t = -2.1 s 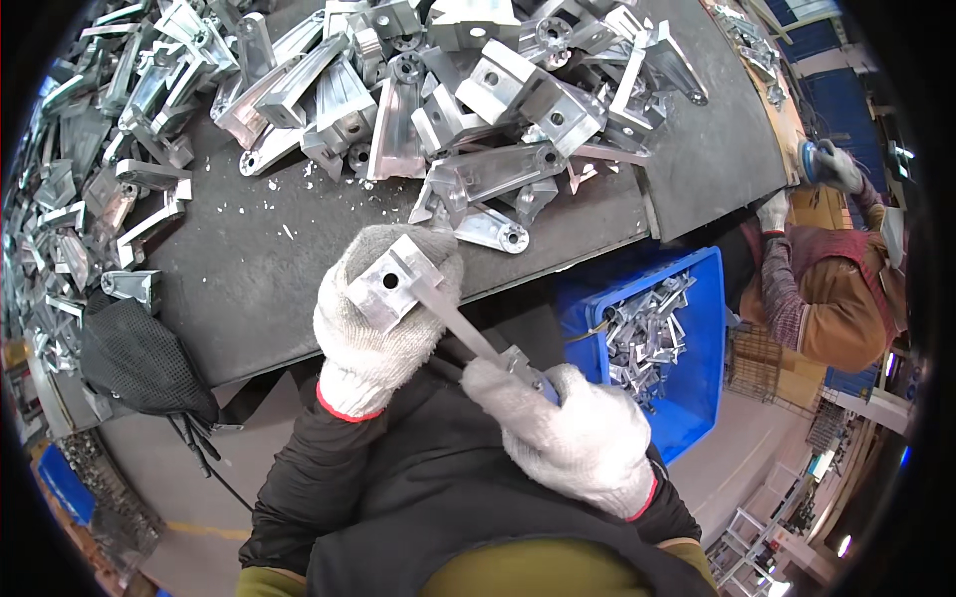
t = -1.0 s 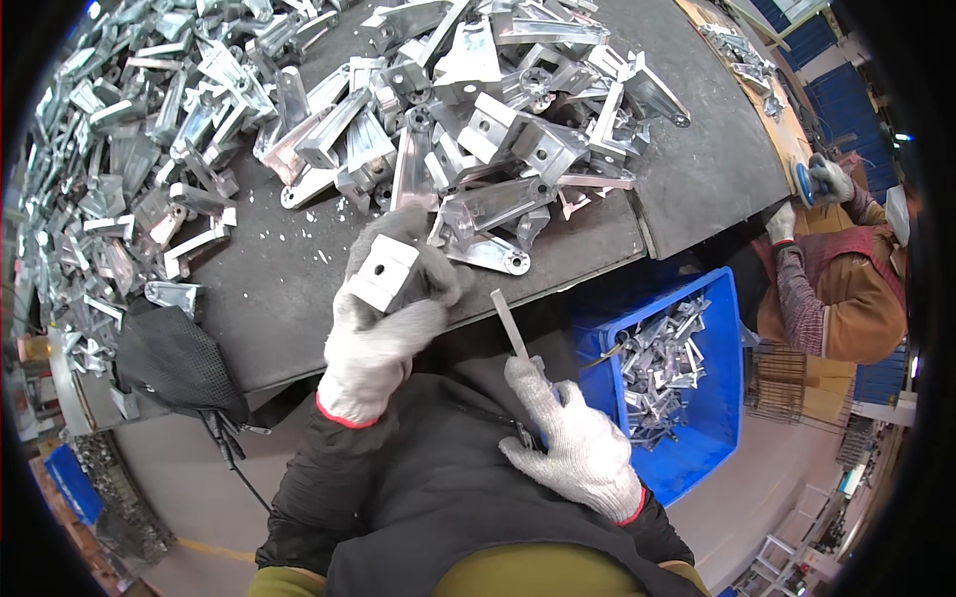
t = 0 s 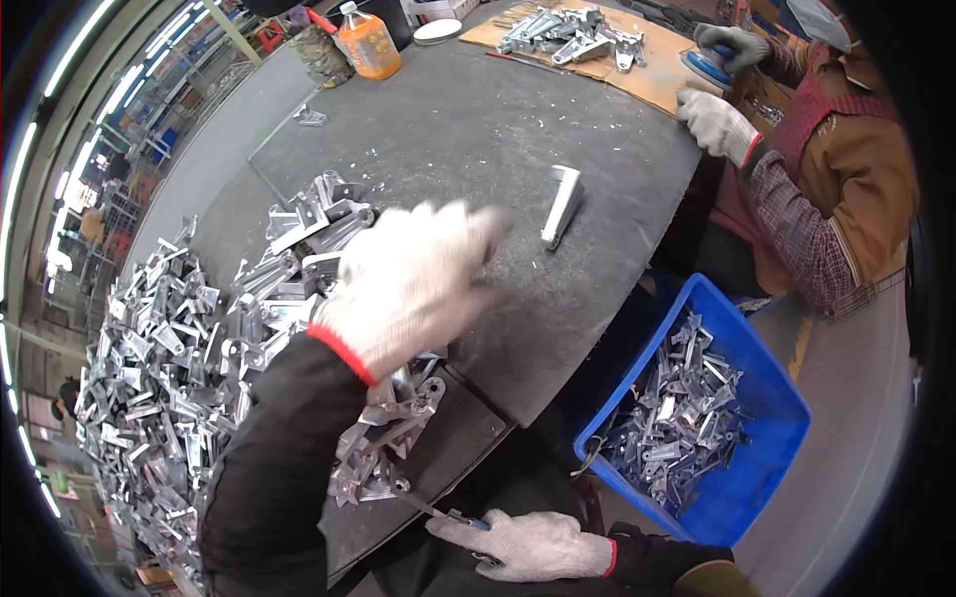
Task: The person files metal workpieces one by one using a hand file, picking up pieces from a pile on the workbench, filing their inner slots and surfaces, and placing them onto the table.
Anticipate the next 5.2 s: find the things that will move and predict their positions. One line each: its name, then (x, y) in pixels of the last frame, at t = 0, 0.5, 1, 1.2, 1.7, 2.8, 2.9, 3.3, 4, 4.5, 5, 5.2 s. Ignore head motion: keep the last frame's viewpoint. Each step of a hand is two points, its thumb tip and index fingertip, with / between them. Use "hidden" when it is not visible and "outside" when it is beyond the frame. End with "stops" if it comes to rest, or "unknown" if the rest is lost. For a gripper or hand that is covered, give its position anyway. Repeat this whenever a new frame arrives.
flat hand file with blue handle: (445, 518) (451, 524) (438, 547) (425, 549) (421, 555) (420, 575) (422, 560) (422, 550) (443, 528) (435, 561) (435, 567) (438, 553)
silver metal bracket: hidden (330, 514) (352, 522) (347, 528) (382, 538) (383, 537) (382, 538) (384, 532) (368, 542) (370, 549) (379, 547) (379, 546)
left hand: (493, 278)/(493, 220) (317, 533)/(297, 502) (354, 534)/(326, 506) (362, 524)/(340, 519) (404, 535)/(383, 519) (404, 535)/(380, 515) (402, 534)/(380, 514) (406, 532)/(376, 510) (390, 542)/(345, 507) (379, 551)/(355, 515) (385, 543)/(357, 513) (390, 547)/(362, 517)
right hand: (480, 563)/(434, 519) (493, 578)/(447, 528) outside/(450, 537) outside/(426, 542) outside/(421, 558) outside/(429, 580) outside/(429, 572) (469, 592)/(419, 566) (484, 593)/(439, 541) outside/(435, 564) outside/(434, 573) outside/(439, 566)

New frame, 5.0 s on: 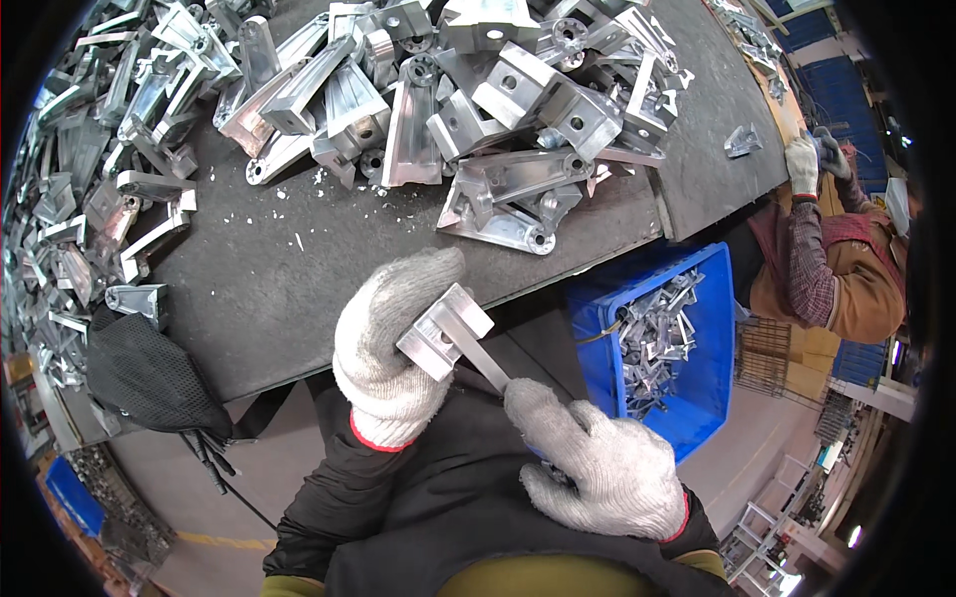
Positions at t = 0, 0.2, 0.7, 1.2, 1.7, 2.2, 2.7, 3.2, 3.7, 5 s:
flat hand file with blue handle: (505, 387) (526, 362) (497, 377) (487, 377) (483, 385) (482, 383) (479, 383) (490, 394) (537, 347) (561, 332)
silver metal bracket: (445, 331) (445, 331) (445, 335) (436, 334) (440, 331) (433, 331) (431, 332) (435, 332) (464, 311) (492, 299)
left hand: (455, 327)/(438, 259) (459, 337)/(445, 268) (466, 323)/(438, 265) (459, 327)/(429, 263) (462, 327)/(423, 255) (456, 325)/(418, 258) (454, 329)/(427, 268) (445, 326)/(428, 262) (470, 303)/(462, 249) (460, 312)/(470, 243)
right hand: (531, 482)/(513, 395) (541, 473)/(530, 382) (529, 479)/(510, 388) (528, 478)/(499, 404) (527, 479)/(496, 409) (528, 472)/(496, 406) (529, 477)/(490, 403) (537, 499)/(505, 421) (585, 430)/(534, 366) (592, 423)/(546, 364)

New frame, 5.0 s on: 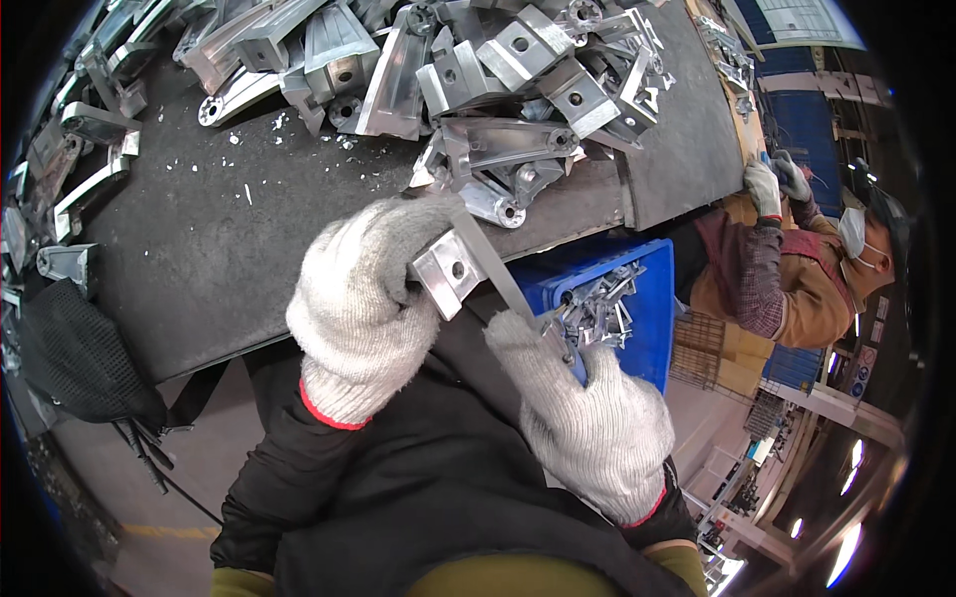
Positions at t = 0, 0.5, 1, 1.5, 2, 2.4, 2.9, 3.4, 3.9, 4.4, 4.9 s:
flat hand file with blue handle: (523, 310) (520, 314) (493, 290) (462, 263) (439, 250) (447, 250) (511, 276) (480, 320) (477, 321) (486, 361) (468, 386)
silver metal bracket: (451, 272) (445, 265) (636, 285) (653, 33) stops
silver metal bracket: hidden hidden hidden hidden hidden (299, 233) (346, 250) (386, 264) (369, 249) (390, 296) (401, 297)
left hand: (422, 282)/(446, 207) (422, 271)/(442, 204) (670, 301)/(678, 235) (637, 51)/(652, 35) (649, 9)/(663, 17) (279, 244)/(269, 187) (366, 306)/(359, 225) (424, 279)/(403, 207) (441, 281)/(398, 162) (427, 283)/(417, 224) (424, 292)/(409, 219)
right hand: (552, 405)/(508, 342) (546, 398)/(504, 326) (444, 372)/(424, 321) (497, 367)/(463, 270) (467, 355)/(442, 250) (462, 363)/(447, 256) (492, 392)/(511, 283) (494, 432)/(499, 329) (495, 436)/(486, 338) (499, 452)/(495, 375) (502, 451)/(480, 401)

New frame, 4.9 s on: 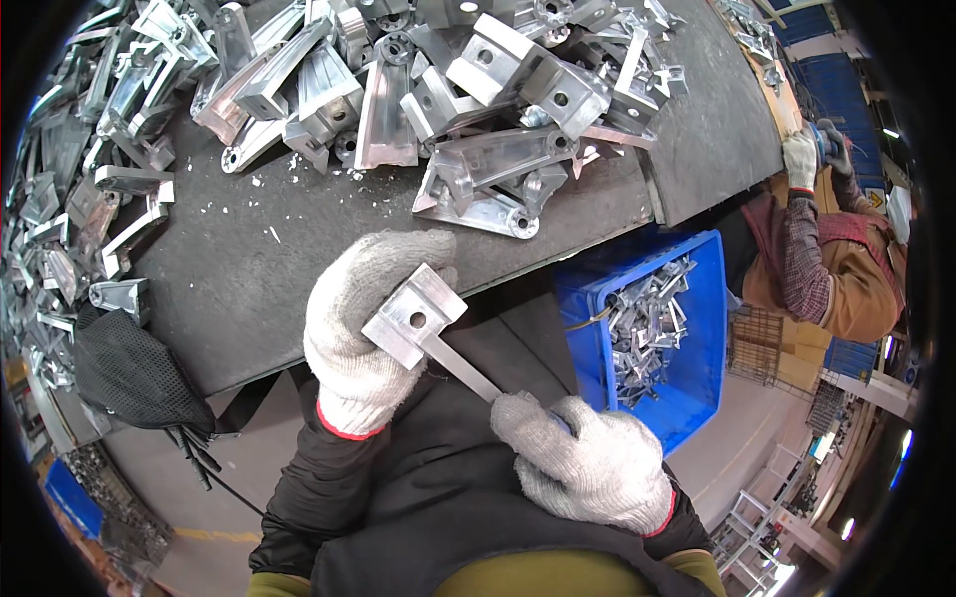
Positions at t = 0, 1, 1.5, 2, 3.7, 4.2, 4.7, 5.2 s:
flat hand file with blue handle: (496, 397) (477, 401) (486, 403) (547, 336) (490, 345) (488, 347) (486, 355) (488, 372)
silver metal bracket: (414, 316) (411, 313) (417, 302) (441, 276) (437, 302) (434, 302) (430, 304) (424, 307)
left hand: (434, 311)/(417, 242) (421, 316)/(401, 233) (434, 308)/(419, 230) (441, 271)/(446, 217) (451, 298)/(449, 245) (441, 306)/(441, 243) (446, 308)/(447, 246) (443, 307)/(437, 244)
right hand: (531, 462)/(506, 413) (515, 495)/(486, 424) (524, 492)/(495, 433) (568, 407)/(525, 361) (527, 455)/(495, 369) (521, 457)/(484, 378) (525, 450)/(481, 377) (525, 451)/(473, 381)

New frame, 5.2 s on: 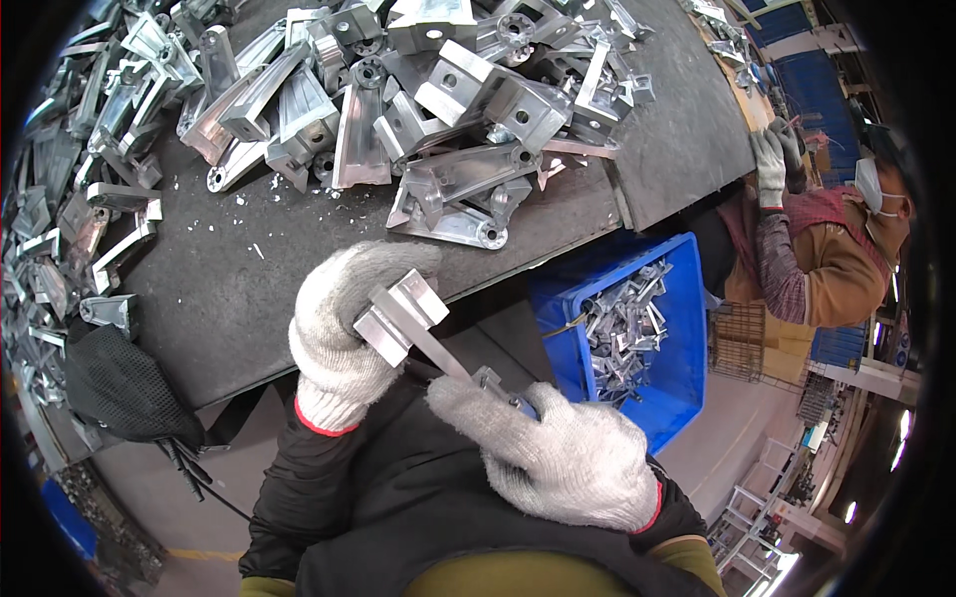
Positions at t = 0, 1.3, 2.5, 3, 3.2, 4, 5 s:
flat hand file with blue handle: (465, 378) (467, 381) (506, 340) (515, 334) (518, 331) (512, 337) (512, 286)
silver metal bracket: (400, 318) (395, 320) (431, 292) (436, 287) (434, 287) (426, 283) (383, 294)
left hand: (419, 317)/(411, 258) (404, 314)/(394, 256) (420, 278)/(423, 238) (435, 286)/(434, 239) (432, 287)/(431, 240) (421, 284)/(430, 233) (401, 280)/(395, 243)
right hand: (505, 452)/(450, 386) (512, 445)/(447, 397) (549, 412)/(490, 351) (552, 400)/(490, 349) (549, 393)/(481, 344) (543, 397)/(479, 346) (513, 408)/(501, 298)

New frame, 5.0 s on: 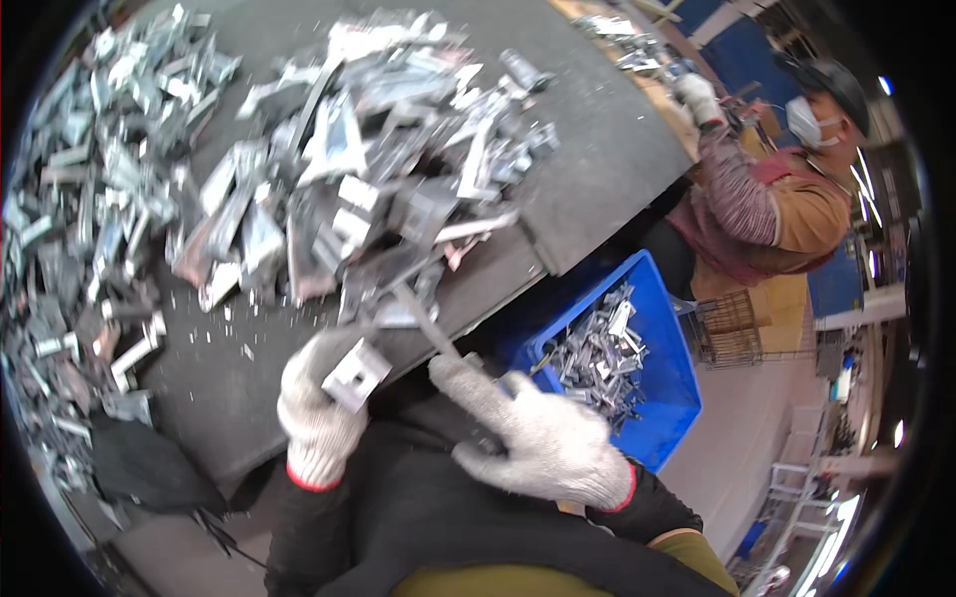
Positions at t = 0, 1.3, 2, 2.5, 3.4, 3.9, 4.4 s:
flat hand file with blue handle: (450, 352) (386, 363) (433, 394) (432, 416) (432, 421) (437, 420) (457, 413)
silver metal bracket: (356, 375) (557, 108) stops
silver metal bracket: hidden (541, 107) (325, 384) (319, 378) (368, 391) (360, 389) (360, 397)
left hand: (362, 363)/(353, 334) (521, 130)/(562, 69) (369, 374)/(339, 340) (367, 383)/(327, 334) (375, 389)/(361, 351) (372, 384)/(358, 340) (374, 388)/(363, 340)
right hand: (473, 450)/(440, 364) (431, 421)/(365, 340) (459, 483)/(442, 384) (469, 498)/(441, 420) (476, 495)/(434, 432) (480, 503)/(449, 432) (477, 512)/(465, 426)

